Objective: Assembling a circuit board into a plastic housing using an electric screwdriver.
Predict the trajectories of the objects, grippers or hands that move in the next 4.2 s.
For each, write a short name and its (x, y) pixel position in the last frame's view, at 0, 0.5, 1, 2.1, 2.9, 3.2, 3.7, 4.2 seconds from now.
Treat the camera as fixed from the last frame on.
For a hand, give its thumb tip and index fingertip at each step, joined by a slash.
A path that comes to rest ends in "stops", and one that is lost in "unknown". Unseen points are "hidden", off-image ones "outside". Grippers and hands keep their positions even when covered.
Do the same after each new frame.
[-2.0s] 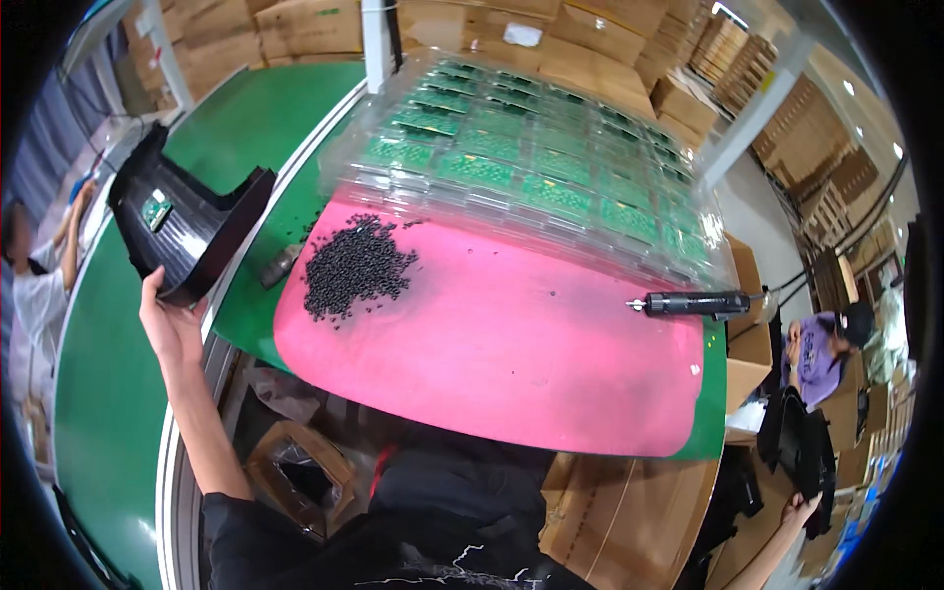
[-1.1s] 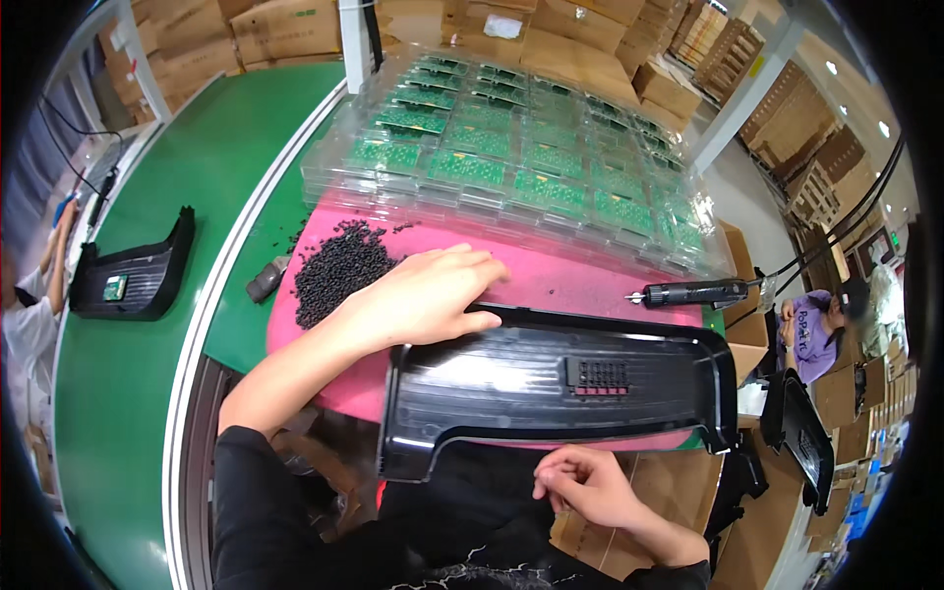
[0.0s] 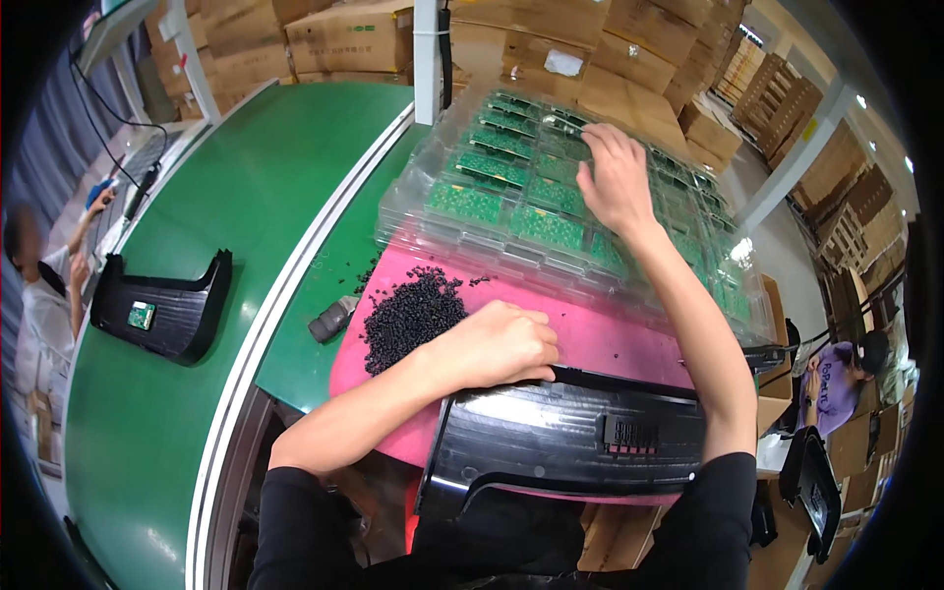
black plastic housing: (575, 435) (555, 434) stops
green circuit board: (594, 137) (625, 377) (661, 408) (612, 423) stops
black electric screwdriver: (761, 355) (761, 355) (761, 355) (761, 355) (734, 315) (716, 302) (694, 352) (682, 379)
left hand: (552, 375)/(536, 361) (601, 386)/(615, 357) (623, 420)/(652, 374) (605, 336)/(603, 319) (458, 297)/(462, 288) (486, 282)/(474, 280) (558, 372)/(556, 360) (557, 380)/(561, 363)
right hand: (587, 169)/(589, 138) (664, 400)/(675, 372) (677, 435)/(706, 397) (682, 441)/(707, 394) (761, 290)/(769, 282) (713, 278)/(711, 263) (771, 322)/(748, 299) (774, 376)/(752, 332)

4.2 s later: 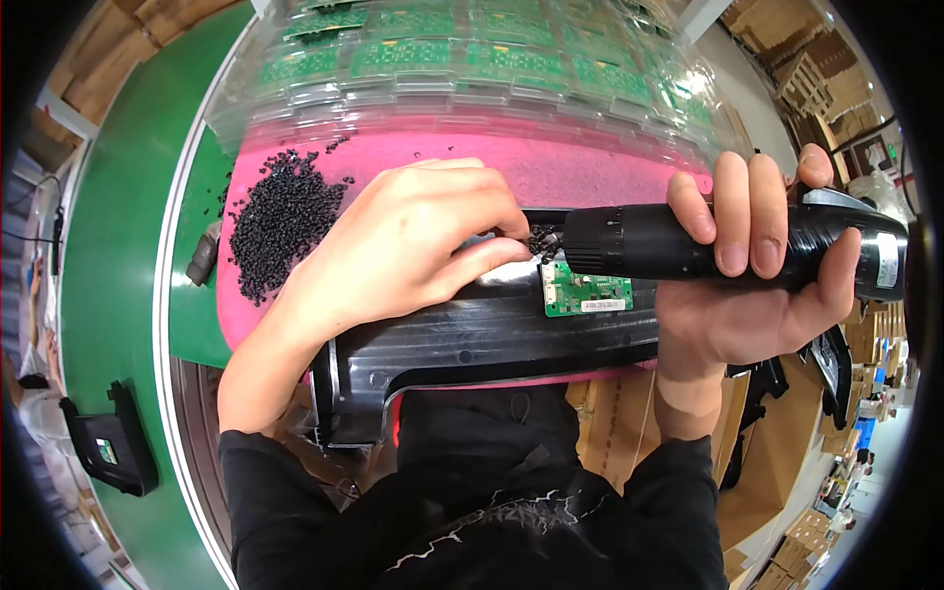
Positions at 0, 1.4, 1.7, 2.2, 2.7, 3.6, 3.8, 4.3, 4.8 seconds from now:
black electric screwdriver: (723, 243) (752, 217) (748, 215) (692, 242) (694, 246) (686, 209) (682, 190) (666, 252) (697, 274)
left hand: (500, 253)/(499, 226) (499, 319)/(499, 306) (502, 319)/(499, 305) (530, 271)/(534, 256) (520, 267)/(532, 248) (519, 244)/(520, 231) (517, 252)/(516, 237) (512, 263)/(516, 245) (514, 274)/(526, 258)
right hand: (857, 245)/(820, 161) (735, 196)/(723, 179) (730, 194)/(713, 165) (827, 318)/(807, 224) (827, 345)/(816, 235) (682, 207)/(652, 165) (631, 197)/(620, 148) (812, 377)/(799, 230) (747, 322)/(722, 228)

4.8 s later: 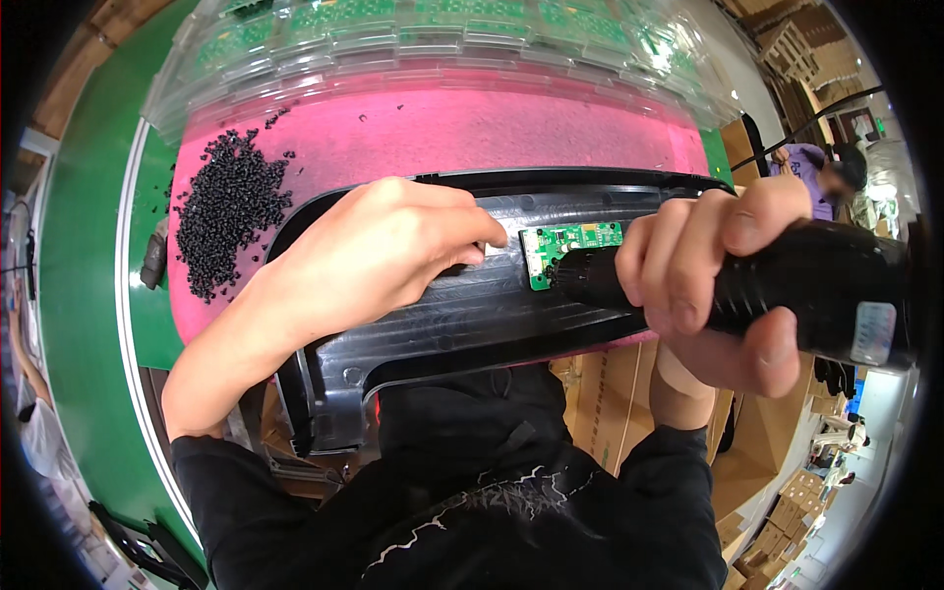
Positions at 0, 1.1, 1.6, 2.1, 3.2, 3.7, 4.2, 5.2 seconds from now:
black electric screwdriver: (723, 288) (684, 332) (733, 315) (795, 263) (793, 285) (789, 284) (788, 289) (741, 350)
left hand: (479, 256)/(493, 237) (481, 268)/(472, 248) (499, 293)/(507, 245) (470, 282)/(490, 249) (465, 281)/(489, 250) unknown
right hand: (778, 353)/(750, 220) (777, 428)/(725, 259) (866, 440)/(866, 307) (798, 260)/(759, 201) (817, 302)/(768, 221) (830, 306)/(782, 231) (838, 325)/(799, 229) (855, 447)/(863, 343)

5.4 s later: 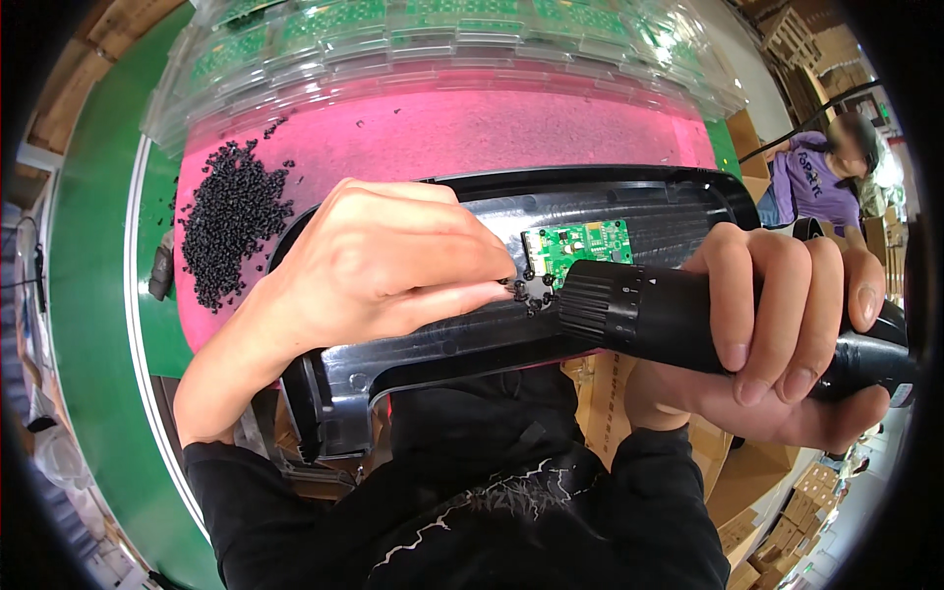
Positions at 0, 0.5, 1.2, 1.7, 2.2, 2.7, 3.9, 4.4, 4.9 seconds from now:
black plastic housing: (509, 276) (509, 276) (509, 276) (509, 276) (514, 267) (465, 371) hidden hidden hidden
green circuit board: (578, 248) (578, 248) (578, 248) (578, 248) (579, 258) (495, 359) hidden hidden hidden
black electric screwdriver: (723, 324) (732, 330) (774, 264) (751, 190) (724, 179) (655, 118) stops
clear water bottle with red label: hidden hidden hidden hidden hidden hidden hidden (65, 258) (399, 419)
left hand: (484, 289)/(491, 265) (487, 300)/(509, 259) (466, 281)/(482, 264) (452, 186)/(461, 137) (395, 218)/(383, 190) (285, 365)/(273, 344) (71, 387)/(59, 415) (134, 292)/(65, 185) (387, 503)/(469, 360)
right hand: (867, 433)/(868, 312) (852, 456)/(862, 330) (826, 273)/(767, 210) (788, 162)/(745, 148) (776, 207)/(727, 165) unknown

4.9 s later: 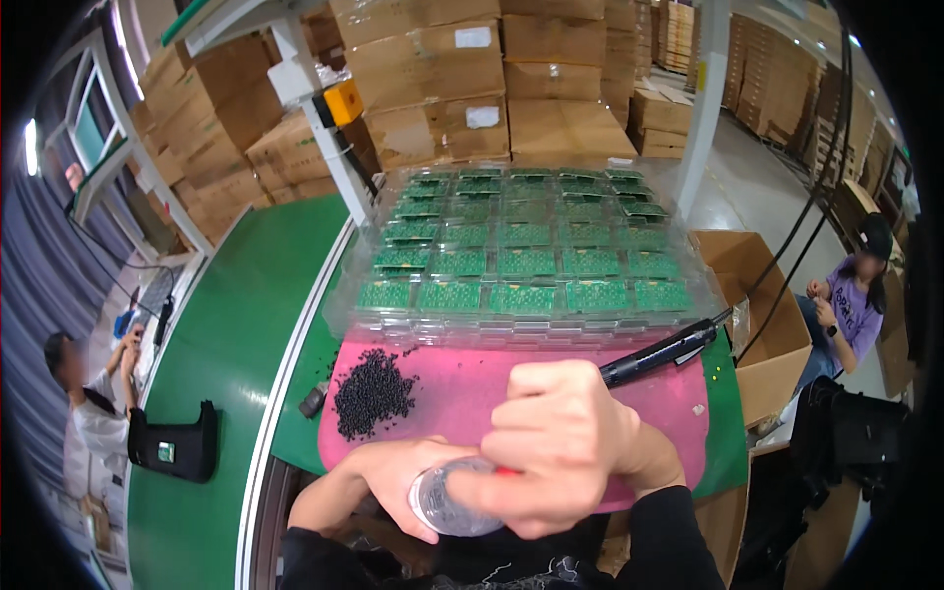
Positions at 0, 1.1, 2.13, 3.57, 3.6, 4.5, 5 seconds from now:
clear water bottle with red label: (457, 496) (493, 458) (386, 332) (393, 324) (395, 324) (397, 311) (446, 365)
red bottle cap: (507, 472) (773, 323) (582, 437) (536, 478) (537, 478) (590, 477) (547, 530)
left hand: (436, 539)/(492, 476) (513, 428)/(521, 399) (441, 330)/(395, 339) (460, 302)/(386, 313) (465, 301)/(391, 313) (470, 291)/(377, 325) (474, 358)/(463, 334)
right hand: (492, 490)/(464, 474) (817, 402)/(863, 225) (637, 499)/(561, 412) (604, 500)/(521, 467) (603, 498)/(521, 468) (648, 514)/(587, 442) (553, 552)/(562, 539)

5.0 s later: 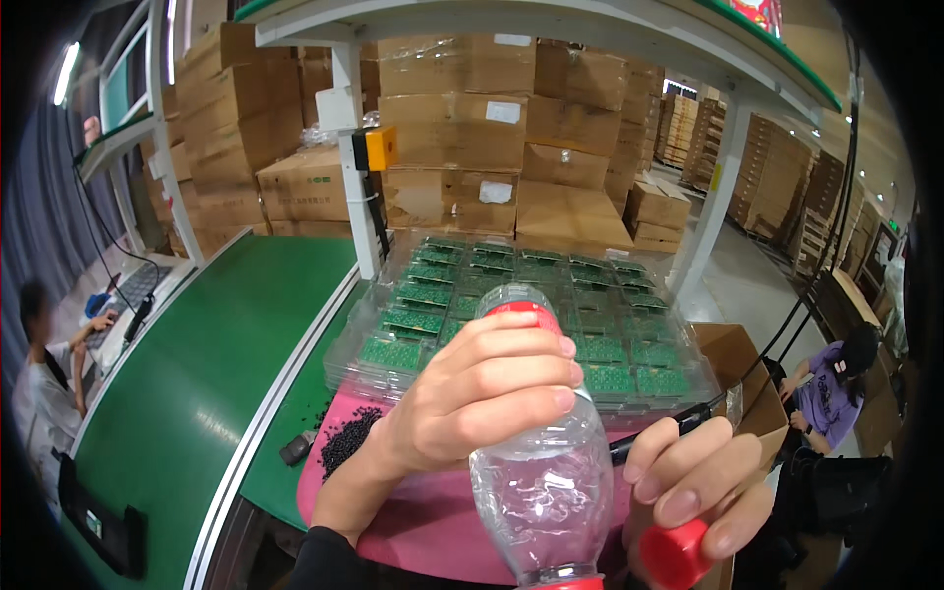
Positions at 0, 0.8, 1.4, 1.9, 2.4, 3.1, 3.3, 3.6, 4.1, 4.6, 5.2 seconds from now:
clear water bottle with red label: (534, 428) (552, 437) (567, 329) (349, 101) outside hidden hidden hidden hidden hidden hidden
red bottle cap: (674, 553) (624, 473) (625, 276) outside hidden hidden hidden hidden hidden hidden hidden
black plastic housing: hidden hidden hidden hidden hidden hidden (832, 514) (837, 503) (835, 494) (742, 490) (544, 523)
left hand: (552, 423)/(569, 397) (537, 458)/(577, 381) (552, 384)/(542, 290) (316, 278)/(271, 222) (381, 268)/(326, 226) (384, 279)/(373, 248) (461, 374)/(459, 343) (570, 484)/(590, 484) (509, 442)/(515, 435) (488, 427)/(489, 419) (489, 481)/(492, 465)
right hand: (670, 575)/(700, 549) (644, 505)/(618, 494) (593, 267)/(604, 243) (324, 208)/(367, 51) outside (531, 431)/(566, 434) (857, 394)/(856, 361) (843, 513)/(851, 476) (857, 503)/(860, 485) (722, 558)/(707, 532) (440, 375)/(431, 346)

